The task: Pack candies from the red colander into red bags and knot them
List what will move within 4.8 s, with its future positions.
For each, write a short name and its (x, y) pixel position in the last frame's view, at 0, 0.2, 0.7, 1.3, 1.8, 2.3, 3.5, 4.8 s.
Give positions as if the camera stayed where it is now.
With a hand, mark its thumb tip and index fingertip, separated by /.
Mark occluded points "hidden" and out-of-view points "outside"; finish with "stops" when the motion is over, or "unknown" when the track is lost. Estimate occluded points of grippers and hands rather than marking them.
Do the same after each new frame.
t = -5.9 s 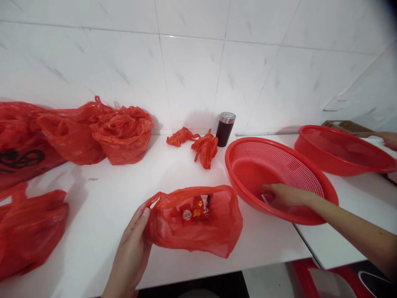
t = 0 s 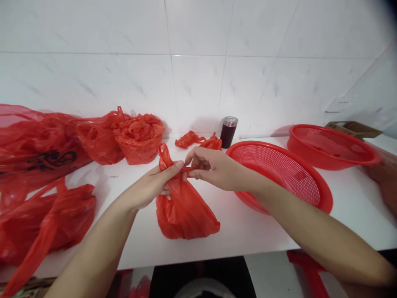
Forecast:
red plastic bag: (185, 207) (180, 209) (189, 201) (183, 207) (181, 217) (179, 204) (187, 199) (185, 200)
left hand: (182, 164)/(184, 180) (180, 165)/(185, 176) (166, 186)/(177, 179) (171, 188)/(176, 178) (173, 189)/(181, 177) (142, 198)/(150, 196) (166, 189)/(168, 186) (187, 186)/(185, 187)
right hand: (190, 171)/(187, 166) (187, 188)/(190, 187) (188, 175)/(180, 169) (181, 195)/(177, 192) (181, 182)/(186, 191) (202, 180)/(204, 191) (205, 179)/(205, 181) (213, 175)/(214, 179)

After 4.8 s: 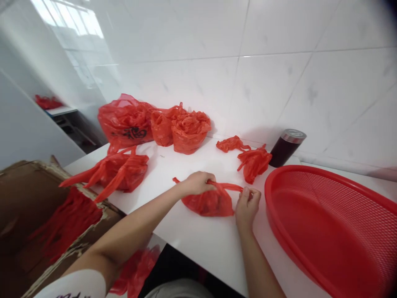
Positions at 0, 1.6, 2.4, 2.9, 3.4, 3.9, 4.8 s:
red plastic bag: (209, 199) (137, 178) stops
bunch of knotted red bags: (119, 171) (119, 171) (119, 171) (119, 171) (119, 171) (103, 175) hidden
left hand: (215, 187)/(212, 187) (132, 163)/(129, 161) (139, 172)/(132, 174) (136, 170)/(129, 167) (113, 157)/(101, 158) (117, 163)/(109, 161) unknown
right hand: (247, 189)/(247, 193) (236, 188)/(240, 193) (235, 189)/(239, 193) stops

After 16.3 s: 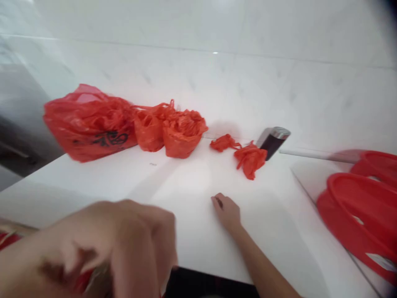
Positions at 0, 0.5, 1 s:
right hand: (213, 198)/(214, 205) (263, 234)/(261, 230) (374, 260)/(363, 257)

